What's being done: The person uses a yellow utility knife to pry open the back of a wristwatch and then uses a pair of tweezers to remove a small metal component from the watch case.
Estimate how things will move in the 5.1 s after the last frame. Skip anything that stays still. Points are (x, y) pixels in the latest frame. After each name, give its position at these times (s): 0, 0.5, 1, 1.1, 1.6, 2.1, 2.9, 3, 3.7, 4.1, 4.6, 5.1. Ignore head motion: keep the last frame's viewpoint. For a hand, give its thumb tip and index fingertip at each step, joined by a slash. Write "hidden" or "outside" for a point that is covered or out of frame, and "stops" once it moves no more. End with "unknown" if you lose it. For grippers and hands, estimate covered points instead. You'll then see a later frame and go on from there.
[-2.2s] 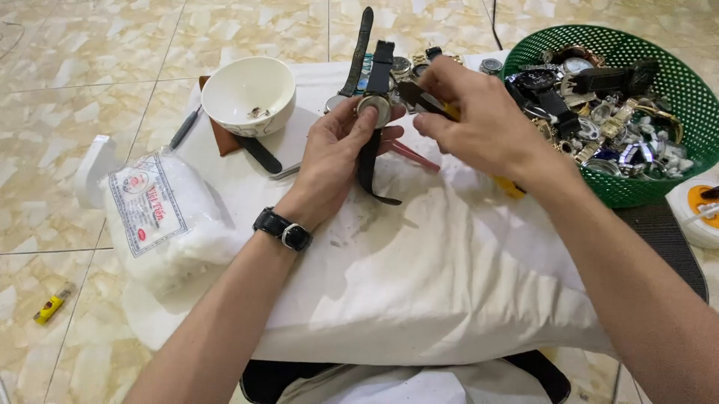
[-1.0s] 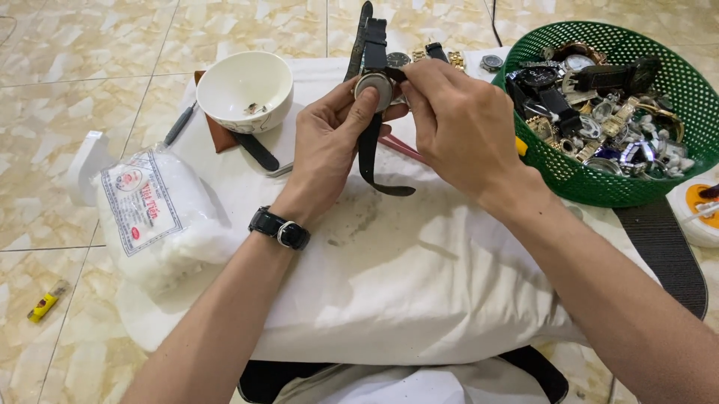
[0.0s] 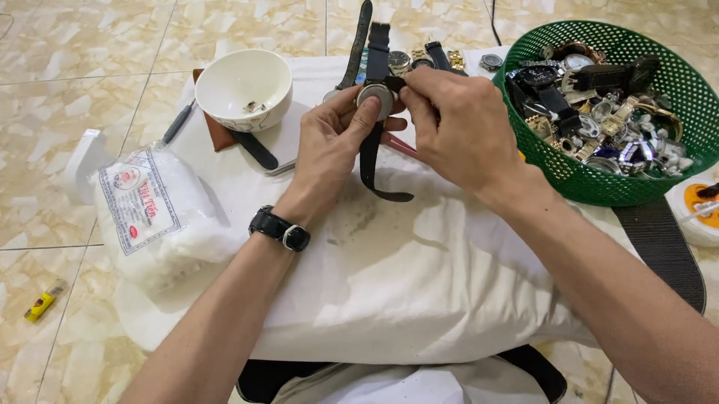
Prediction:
left hand: (377, 107)/(386, 89) (379, 108)/(389, 94) (375, 102)/(386, 87) (376, 102)/(387, 89) (379, 109)/(389, 94) (380, 110)/(390, 94) (376, 107)/(385, 89) (377, 108)/(384, 90) (375, 107)/(385, 93) (374, 106)/(383, 90) (381, 129)/(388, 94) (380, 132)/(385, 94)

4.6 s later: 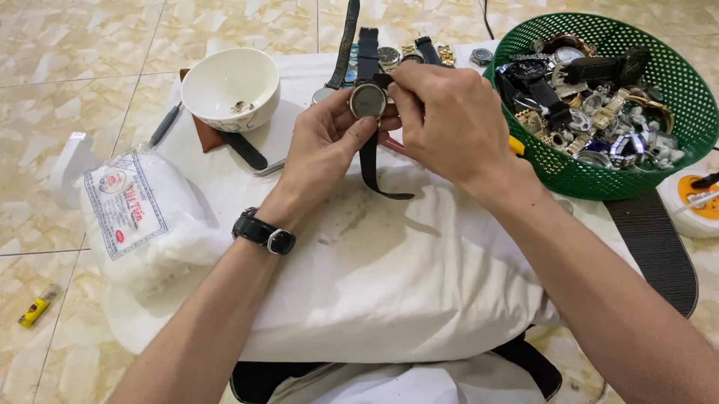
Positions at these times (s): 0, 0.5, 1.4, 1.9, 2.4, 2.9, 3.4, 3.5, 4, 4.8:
right hand: (401, 88)/(402, 93) (401, 93)/(402, 98) (400, 94)/(389, 101) (401, 91)/(395, 101) (399, 89)/(401, 89) (399, 92)/(388, 96) (401, 93)/(399, 90) (401, 95)/(404, 100) (399, 97)/(397, 113) (397, 86)/(401, 73)

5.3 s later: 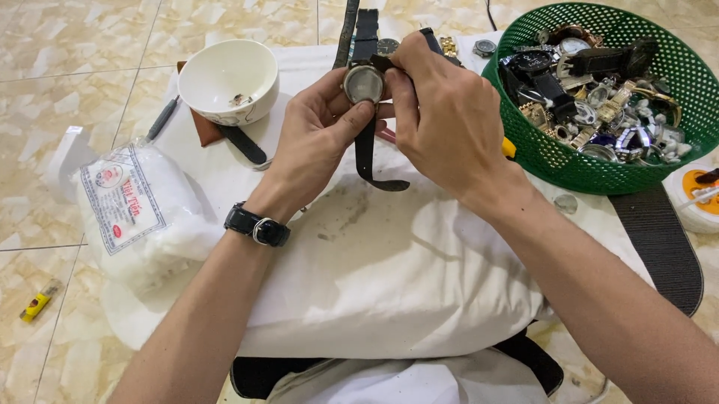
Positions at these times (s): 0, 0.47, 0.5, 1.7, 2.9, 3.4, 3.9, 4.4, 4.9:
yellow utility knife: (446, 107) (446, 109) (446, 108) (444, 107) (435, 103) (437, 103) (445, 102) (436, 95) (438, 97)
left hand: (372, 113)/(375, 72) (371, 115)/(376, 74) (371, 116)/(376, 74) (370, 119)/(377, 79) (372, 122)/(374, 82) (368, 123)/(376, 87) (372, 123)/(383, 87) (372, 126)/(383, 91) (371, 119)/(380, 83)
right hand: (396, 70)/(402, 67) (395, 74)/(397, 75) (394, 74)/(396, 75) (396, 78)/(396, 78) (393, 79)/(395, 86) (392, 85)/(390, 90) (395, 78)/(398, 72) (393, 78)/(396, 78) (398, 76)/(391, 71)

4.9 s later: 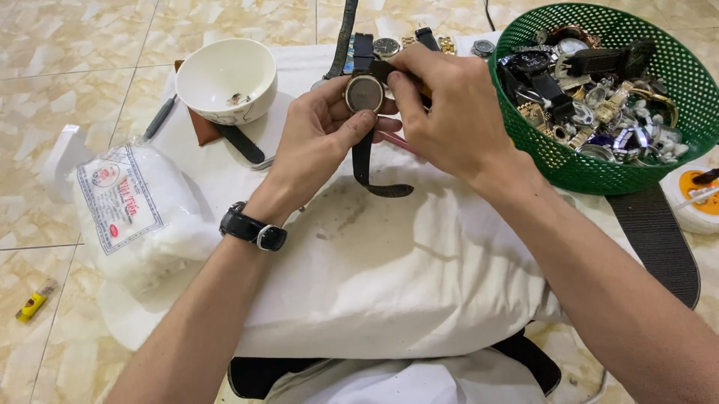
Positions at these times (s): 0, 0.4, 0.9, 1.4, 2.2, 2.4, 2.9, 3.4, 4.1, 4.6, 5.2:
wristwatch with black strap and silver case back: (364, 94) (362, 93) (358, 87) (356, 85) (359, 93) (359, 88) (353, 81) (353, 77) (357, 89) (357, 92) (352, 75)
yellow utility knife: (437, 99) (450, 104) (457, 105) (458, 107) (464, 111) (461, 109) (464, 109) (459, 112) (464, 118) (462, 118) (454, 105)
left hand: (370, 120)/(379, 84) (368, 116)/(379, 85) (358, 106)/(360, 74) (352, 101)/(360, 61) (356, 108)/(365, 70) (355, 102)/(364, 67) (350, 97)/(351, 57) (349, 98)/(348, 56) (354, 106)/(357, 65) (356, 108)/(362, 68) (352, 97)/(349, 51)
right hand: (398, 78)/(391, 72) (399, 76)/(391, 61) (406, 77)/(395, 67) (405, 80)/(394, 75) (410, 87)/(393, 81) (407, 80)/(392, 75) (401, 76)/(391, 73) (397, 75)/(392, 72) (401, 87)/(398, 88) (405, 90)/(392, 78) (400, 71)/(388, 58)

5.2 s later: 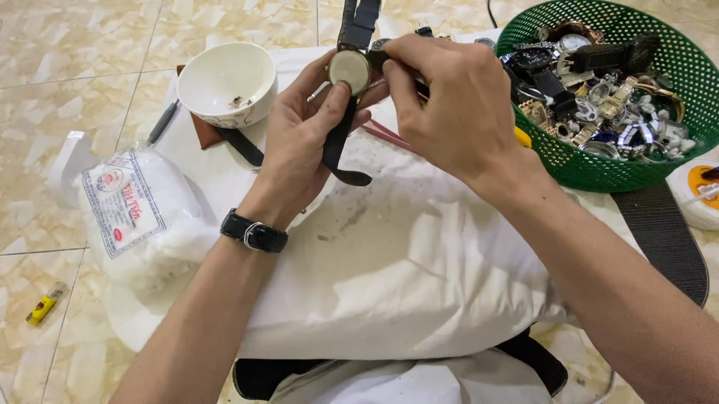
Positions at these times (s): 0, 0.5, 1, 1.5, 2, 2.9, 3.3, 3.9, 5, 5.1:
wristwatch with black strap and silver case back: (348, 72) (351, 74) (340, 95) (339, 115) (331, 109) (335, 109) (336, 113) (334, 114) (343, 113) (346, 116)
yellow utility knife: (453, 100) (451, 101) (437, 116) (434, 125) (431, 127) (425, 128) (428, 130) (434, 126) (461, 120) (464, 118)
left hand: (349, 94)/(346, 48) (352, 90)/(349, 52) (316, 69)/(356, 94) (323, 87)/(349, 126) (304, 84)/(341, 108) (310, 84)/(343, 108) (311, 88)/(347, 117) (308, 89)/(345, 117) (320, 86)/(346, 125) (324, 89)/(350, 123)
right hand: (396, 67)/(384, 53) (387, 59)/(383, 53) (375, 86)/(361, 67) (371, 104)/(364, 93) (369, 105)/(356, 84) (368, 103)/(357, 84) (369, 106)/(358, 89) (369, 104)/(360, 98) (384, 106)/(386, 112) (385, 105)/(389, 114)

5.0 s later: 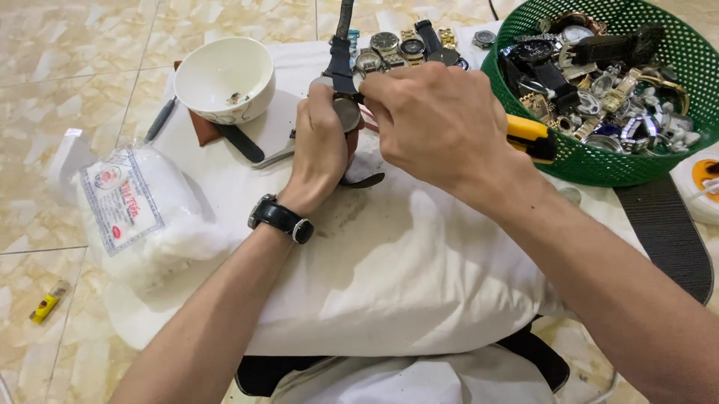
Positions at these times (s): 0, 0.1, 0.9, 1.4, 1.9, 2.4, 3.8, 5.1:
yellow utility knife: (463, 118) (465, 116) (472, 108) (450, 112) (450, 124) (446, 120) (445, 114) (445, 127)
right hand: (386, 104)/(388, 111) (386, 103)/(390, 113) (390, 107)/(384, 115) (379, 99)/(371, 99) (379, 102)/(381, 113) (379, 101)/(366, 105) (376, 95)/(368, 95) (378, 103)/(378, 111)

